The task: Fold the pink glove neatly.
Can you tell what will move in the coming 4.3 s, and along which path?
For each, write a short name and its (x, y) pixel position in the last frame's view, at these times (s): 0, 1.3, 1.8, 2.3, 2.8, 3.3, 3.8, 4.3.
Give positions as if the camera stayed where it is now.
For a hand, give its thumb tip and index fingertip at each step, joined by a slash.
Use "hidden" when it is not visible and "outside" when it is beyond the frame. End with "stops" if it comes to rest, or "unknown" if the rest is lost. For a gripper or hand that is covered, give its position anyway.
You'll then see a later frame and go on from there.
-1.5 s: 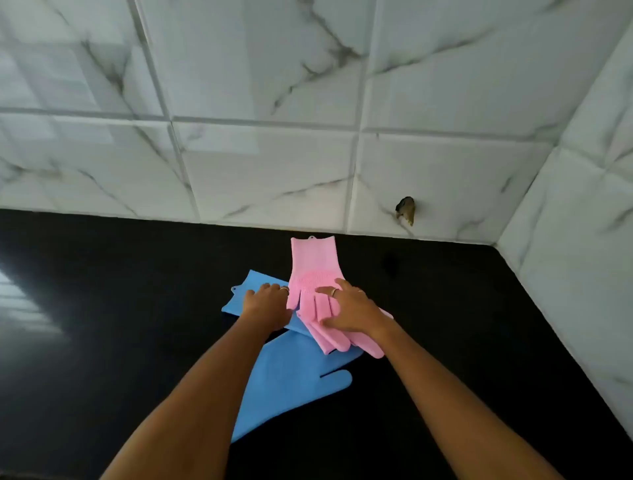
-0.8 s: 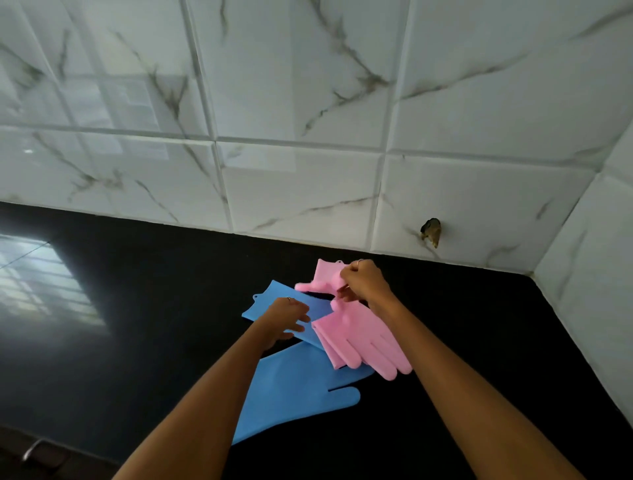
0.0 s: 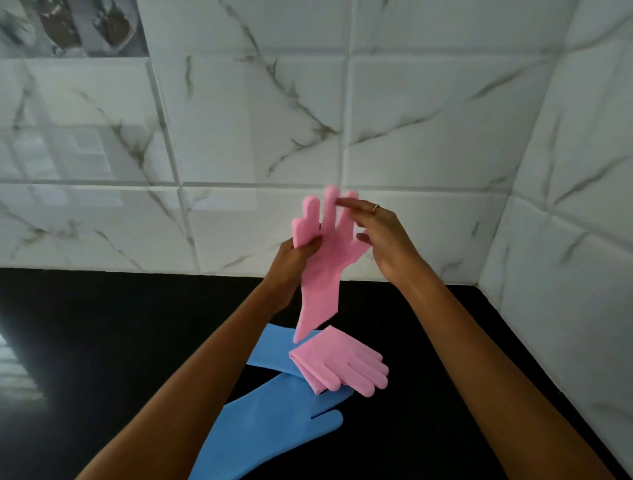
pink rubber glove: (322, 262) (452, 431) (444, 434) (444, 431) stops
pink rubber glove: (336, 358) (336, 358) (336, 358) (336, 358) (336, 358) (335, 347) (369, 323) (458, 347)
left hand: (320, 239)/(326, 235) (426, 341)/(410, 322) (437, 431)/(429, 376) (441, 430)/(431, 375) (430, 418)/(423, 383) (355, 372)/(367, 353) (385, 270)/(381, 285) (468, 276)/(464, 291)
right hand: (347, 215)/(334, 203) (454, 357)/(461, 349) (461, 406)/(468, 393) (449, 413)/(453, 393) (452, 417)/(456, 410) (460, 417)/(457, 404) (421, 384)/(433, 359) (471, 327)/(457, 322)

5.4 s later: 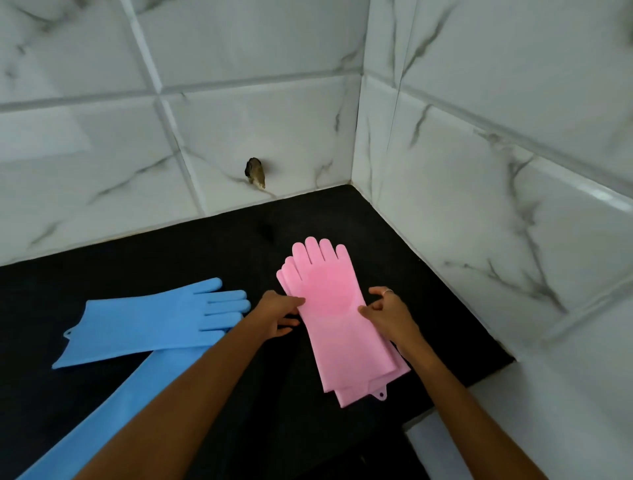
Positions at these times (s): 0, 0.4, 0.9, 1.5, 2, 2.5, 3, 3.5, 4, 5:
pink rubber glove: (366, 392) (366, 392) (310, 310) (308, 310) (309, 308) (304, 316) (300, 355) (331, 338) (332, 330) (412, 331)
pink rubber glove: (334, 317) (336, 316) (341, 320) (340, 322) (343, 318) (335, 317) (321, 311) (292, 327) (292, 318) hidden
left hand: (306, 302)/(289, 300) (322, 332)/(314, 338) (330, 341)/(324, 345) (332, 348)/(328, 352) (334, 345)/(294, 311) (327, 350)/(327, 334) (297, 370)/(310, 368) (298, 368)/(305, 362) (307, 333)/(288, 326) (376, 341)/(358, 333)
right hand: (357, 309)/(369, 291) (373, 344)/(378, 342) (382, 341)/(387, 340) (387, 344)/(390, 341) (371, 364)/(392, 321) (376, 368)/(372, 357) (349, 327)/(337, 318) (319, 293)/(315, 288) (366, 320)/(376, 311) (442, 319)/(449, 312)

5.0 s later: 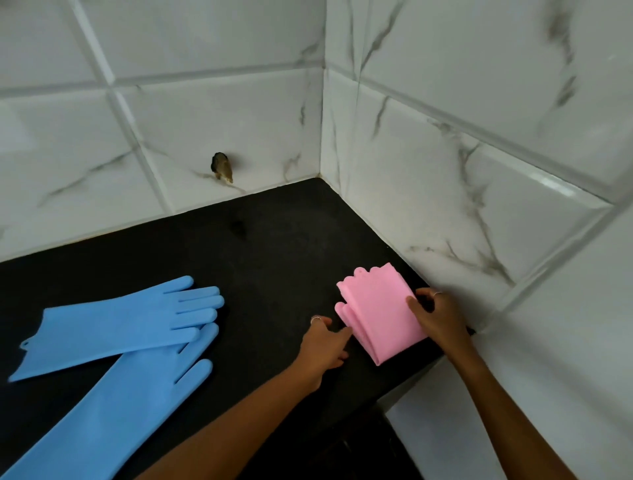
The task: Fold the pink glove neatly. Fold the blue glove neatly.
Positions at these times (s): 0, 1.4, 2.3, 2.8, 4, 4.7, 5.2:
blue rubber glove: (116, 327) (74, 334) (134, 296) (247, 349) (268, 337) (224, 353) (224, 353)
blue rubber glove: (111, 416) (111, 416) (111, 416) (111, 416) (111, 416) (68, 448) outside
left hand: (348, 325)/(331, 319) (141, 453)/(117, 401) (176, 228)/(197, 229) (251, 291)/(268, 271) (225, 289)/(199, 276) (193, 394)/(154, 349) (166, 386)/(99, 338)
right hand: (409, 300)/(415, 293) (170, 305)/(166, 301) (220, 230)/(249, 192) (311, 278)/(302, 256) (283, 283)/(291, 267) (169, 347)/(200, 311) (93, 346)/(98, 355)

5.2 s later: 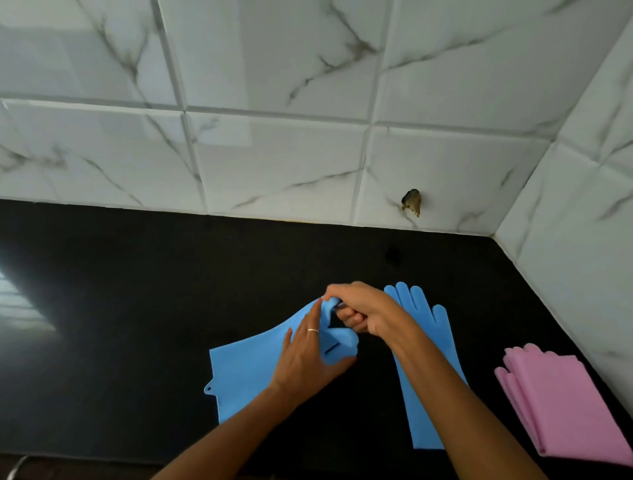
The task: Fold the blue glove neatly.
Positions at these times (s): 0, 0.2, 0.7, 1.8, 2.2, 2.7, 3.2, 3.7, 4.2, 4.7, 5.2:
blue rubber glove: (435, 341) (435, 341) (435, 341) (435, 341) (435, 341) (435, 341) (435, 341) (446, 368) (458, 396) (471, 428) (460, 340)
blue rubber glove: (267, 359) (247, 366) (317, 324) (528, 381) (467, 372) (456, 364) (460, 364) (466, 362) (478, 359) (476, 358) (451, 340)
left hand: (355, 354)/(319, 296) (350, 327)/(309, 281) (341, 274)/(340, 261) (464, 311)/(459, 312) (406, 318)/(400, 312) (391, 301)/(387, 295) (397, 307)/(383, 300) (418, 379)/(391, 351) (413, 367)/(399, 342) (406, 359)/(411, 358) (390, 351)/(394, 357)
right hand: (324, 299)/(330, 307) (297, 276)/(303, 291) (403, 229)/(386, 236) (478, 329)/(468, 330) (448, 342)/(445, 335) (451, 346)/(448, 334) (458, 361)/(463, 338) (455, 365)/(456, 346) (457, 418)/(442, 372) (476, 434)/(457, 419) (439, 308)/(439, 312)

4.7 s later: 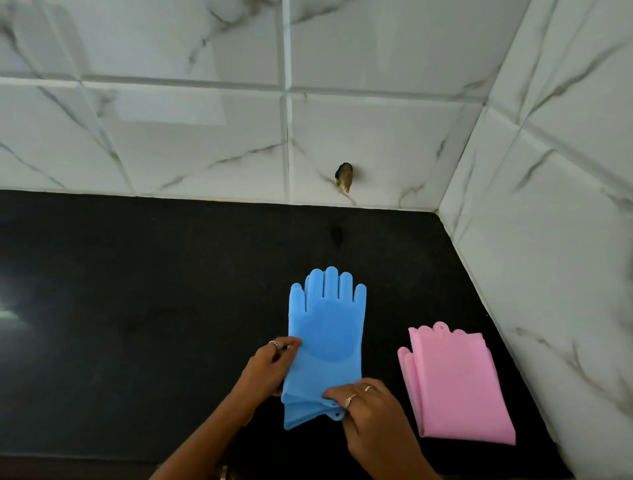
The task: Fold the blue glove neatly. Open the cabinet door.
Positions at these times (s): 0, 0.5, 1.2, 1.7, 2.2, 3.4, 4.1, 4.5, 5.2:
pink rubber glove: (459, 385) (459, 385) (459, 385) (459, 385) (459, 385) (456, 446) (235, 405) (213, 410) (206, 411)
blue rubber glove: (300, 417) (323, 323) (324, 325) (326, 323) (407, 338) (462, 388) (242, 349) (223, 356) (219, 358)
blue rubber glove: (325, 341) (310, 326) (292, 307) (294, 300) hidden hidden hidden hidden hidden
left hand: (296, 342)/(305, 341) (281, 334)/(289, 340) (282, 337)/(285, 331) (315, 300)/(292, 305) (392, 311)/(384, 308) (451, 374)/(425, 365) (229, 334)/(221, 337) (192, 349)/(161, 333) outside/(229, 478)
right hand: (341, 419)/(322, 404) (327, 289)/(326, 292) (352, 279)/(355, 270) (347, 311)/(361, 314) (427, 317)/(424, 314) (471, 370)/(467, 379) (257, 333)/(266, 338) (242, 347)/(264, 350) outside/(209, 474)

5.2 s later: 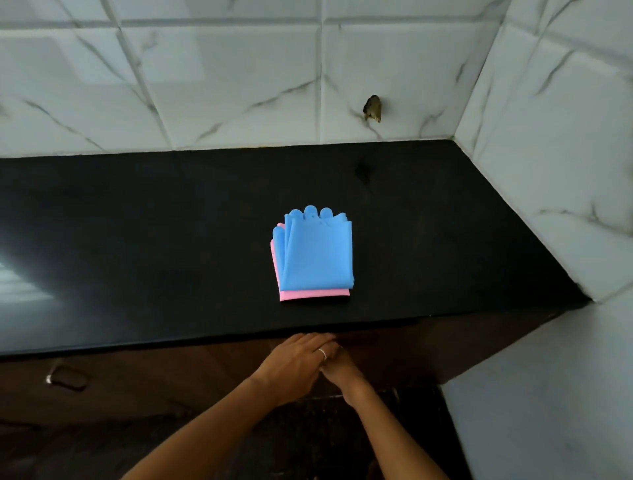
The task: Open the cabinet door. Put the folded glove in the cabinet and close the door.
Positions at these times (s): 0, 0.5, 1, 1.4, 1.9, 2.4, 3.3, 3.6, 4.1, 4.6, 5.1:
wooden cabinet door: (415, 351) (444, 371) (500, 441) (537, 468) outside (485, 423) stops
wooden cabinet door: (203, 376) (203, 376) (203, 376) (203, 376) (203, 376) (203, 376) (203, 379) (188, 398) (148, 435) (118, 443) (120, 469)
left hand: (323, 357)/(341, 336) (332, 434)/(360, 409) outside outside outside (299, 403)/(295, 361) (280, 401)/(274, 360) (264, 475)/(250, 436) outside outside outside
right hand: (316, 354)/(312, 350) (337, 440)/(340, 409) outside outside outside (356, 431)/(350, 426) (298, 393)/(285, 372) (281, 462)/(260, 463) outside outside outside

